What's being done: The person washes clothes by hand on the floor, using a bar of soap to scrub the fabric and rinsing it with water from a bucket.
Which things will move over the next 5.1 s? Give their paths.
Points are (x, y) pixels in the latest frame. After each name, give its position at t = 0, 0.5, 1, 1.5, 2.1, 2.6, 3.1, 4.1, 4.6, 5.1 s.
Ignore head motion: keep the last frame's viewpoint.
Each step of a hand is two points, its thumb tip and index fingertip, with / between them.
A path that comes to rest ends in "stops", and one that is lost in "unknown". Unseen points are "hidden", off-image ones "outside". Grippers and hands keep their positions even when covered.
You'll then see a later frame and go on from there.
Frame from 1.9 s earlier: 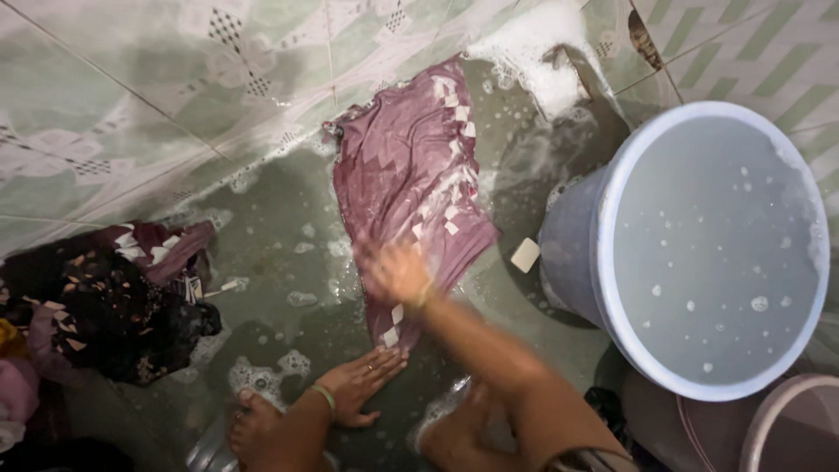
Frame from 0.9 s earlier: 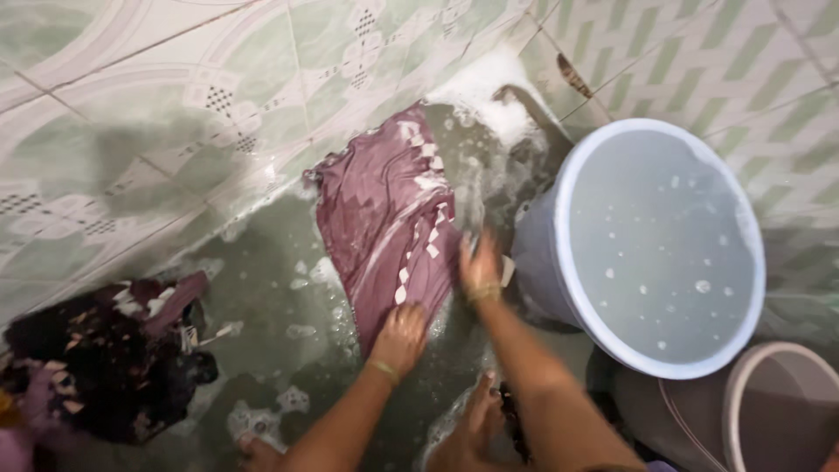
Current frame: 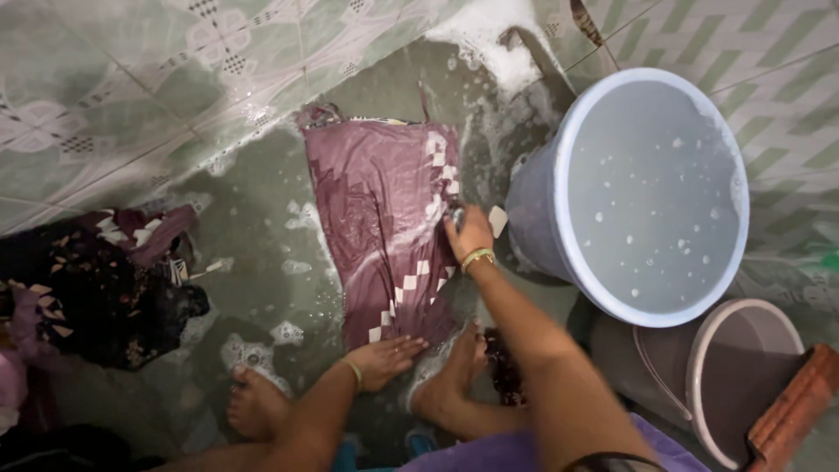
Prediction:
mauve garment with diamond-patterned side: (387, 229) (380, 226) (378, 223) (391, 217) (387, 211) (387, 234) (392, 260) (391, 253) (388, 251) (394, 261)
oval scrub brush: (456, 218) (430, 200) (388, 234) (349, 271) (334, 324) (428, 199) (438, 193) (360, 227) (327, 304) (458, 195)
left hand: (398, 370)/(416, 356) (395, 382)/(421, 363) (398, 386)/(420, 360) (400, 380)/(425, 356) (408, 385)/(427, 363) (327, 204)/(351, 186) (345, 314)/(365, 293) (352, 341)/(368, 312) (357, 344)/(371, 314) (354, 325)/(365, 292)
right hand: (440, 234)/(453, 223) (410, 223)/(405, 191) (404, 241)/(380, 213) (341, 275)/(322, 256) (330, 310)/(302, 289) (410, 195)/(434, 164) (418, 202)/(451, 168) (357, 227)/(338, 208) (319, 286)/(308, 275) (451, 195)/(466, 176)

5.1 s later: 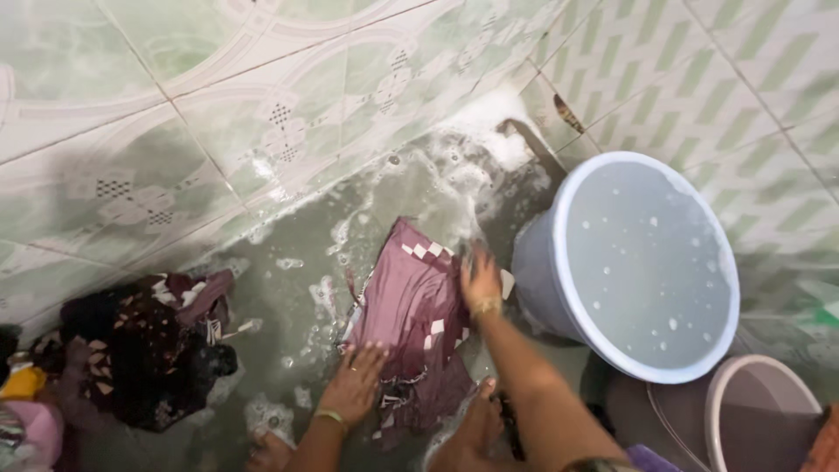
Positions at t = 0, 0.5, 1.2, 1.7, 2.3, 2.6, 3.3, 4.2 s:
mauve garment with diamond-patterned side: (413, 321) (414, 318) (398, 339) (395, 331) (397, 345) (401, 382) (433, 234) (409, 221)
oval scrub brush: (471, 260) (477, 283) (457, 299) (413, 321) (427, 290) (440, 307) (531, 237) (521, 352)
left hand: (375, 385)/(386, 351) (345, 243)/(347, 216) (400, 405)/(417, 390) (399, 411)/(421, 394) (368, 272)/(344, 245) (383, 284)/(369, 274) (361, 270)/(360, 265) (361, 318)/(363, 307)
right hand: (464, 260)/(477, 242) (471, 282)/(490, 266) (454, 313)/(456, 297) (419, 313)/(400, 297) (421, 291)/(446, 259) (421, 322)/(427, 301) (523, 261)/(548, 235) (502, 280)/(510, 264)

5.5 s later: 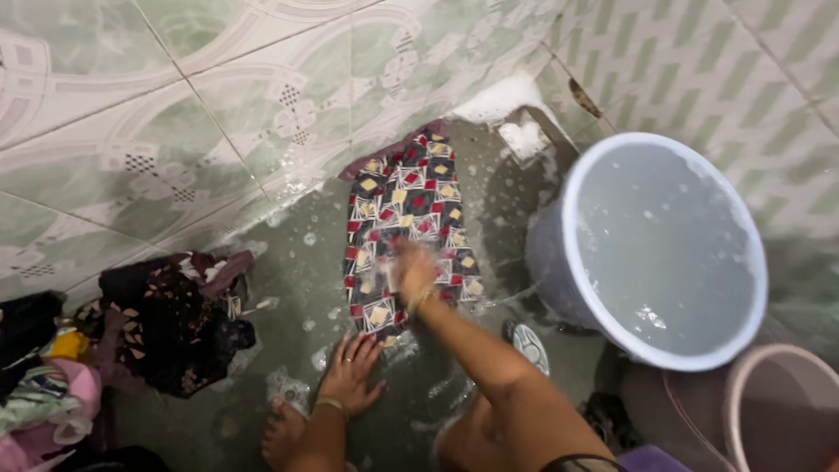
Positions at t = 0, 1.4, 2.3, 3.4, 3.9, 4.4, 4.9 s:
cream soap bar: (393, 269) (362, 297) (391, 313) (417, 252) (375, 288) (376, 304) (399, 298)
right hand: (384, 265)/(399, 246) (381, 304)/(358, 283) (404, 310)/(383, 294) (410, 263)/(428, 235) (386, 294)/(409, 262) (375, 319)/(392, 287) (407, 307)/(413, 297)

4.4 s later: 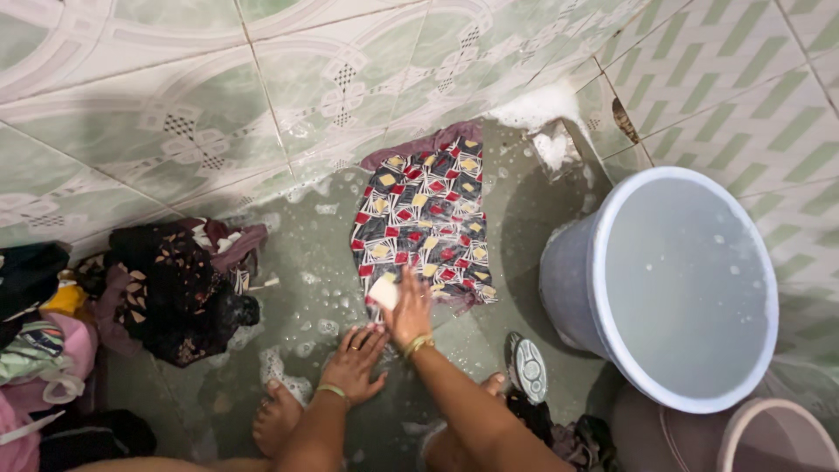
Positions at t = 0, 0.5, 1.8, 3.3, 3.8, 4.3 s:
mauve garment with diamond-patterned side: (422, 216) (422, 227) (426, 233) (423, 283) (414, 283) (416, 286)
cream soap bar: (384, 292) (408, 288) (527, 285) stops
oval scrub brush: (528, 368) (528, 368) (442, 273) (504, 230) (489, 217) (462, 216)
left hand: (384, 374)/(383, 333) (382, 369)/(384, 331) (401, 397)/(416, 359) (416, 396)/(433, 380) (414, 416)/(442, 393) (416, 416)/(440, 394)
right hand: (381, 308)/(403, 277) (416, 299)/(422, 290) (432, 289)/(423, 269) (493, 230)/(509, 215) (472, 219)/(478, 193) (445, 218)/(445, 201)

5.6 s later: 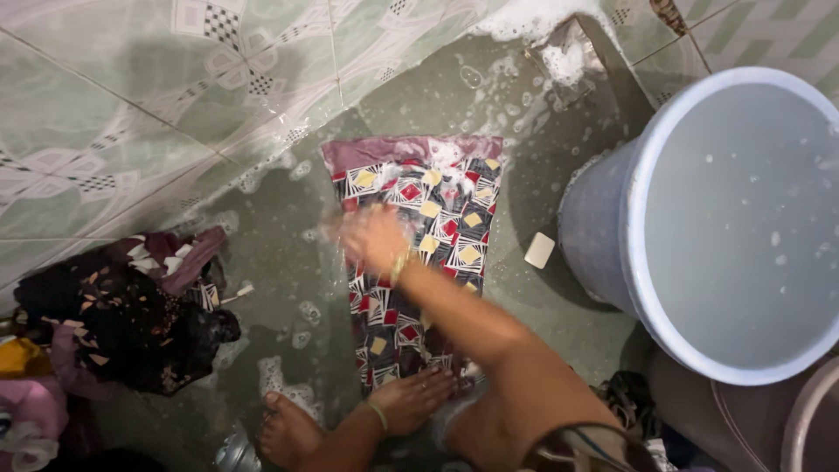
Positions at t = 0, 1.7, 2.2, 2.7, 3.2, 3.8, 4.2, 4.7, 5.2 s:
mauve garment with diamond-patterned side: (419, 256) (420, 311) (419, 302) (420, 285) (419, 284) (419, 290) (390, 307) outside outside
oval scrub brush: (363, 232) (434, 187) (403, 211) (349, 311) (490, 225) (506, 311) stops
small taupe bucket: (767, 422) (767, 422) (767, 422) (767, 422) (767, 422) (767, 422) (804, 420) outside outside
left hand: (427, 412)/(451, 385) (383, 367)/(388, 331) (384, 364)/(388, 329) (381, 365)/(384, 330) (392, 378)/(386, 322) (379, 314)/(387, 291) (354, 266)/(355, 232) outside (182, 335)/(170, 268)
right hand: (352, 244)/(346, 231) (413, 203)/(398, 184) (396, 227)/(377, 205) (362, 291)/(341, 284) (482, 221)/(500, 199) (754, 347)/(769, 312) outside outside outside

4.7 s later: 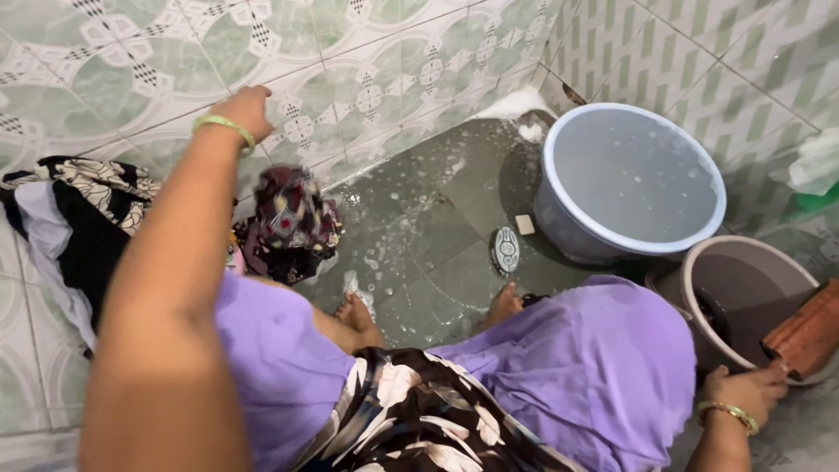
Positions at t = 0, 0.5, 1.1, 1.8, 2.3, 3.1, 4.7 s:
black leaf-print garment: (534, 300) (535, 304) (537, 309) (493, 177) (416, 216) (398, 216) (455, 246)
left hand: (273, 134)/(267, 93) (316, 181)/(316, 157) (298, 196)/(298, 178) (394, 185)/(402, 150) (395, 152)/(393, 152) (335, 169)/(331, 158) (427, 177)/(422, 171)
right hand: (718, 362)/(790, 362) (673, 340)/(696, 328) (547, 313)/(557, 308) (490, 123)/(487, 118) (456, 166)/(461, 169) (484, 185)/(487, 173) (432, 170)/(435, 155)

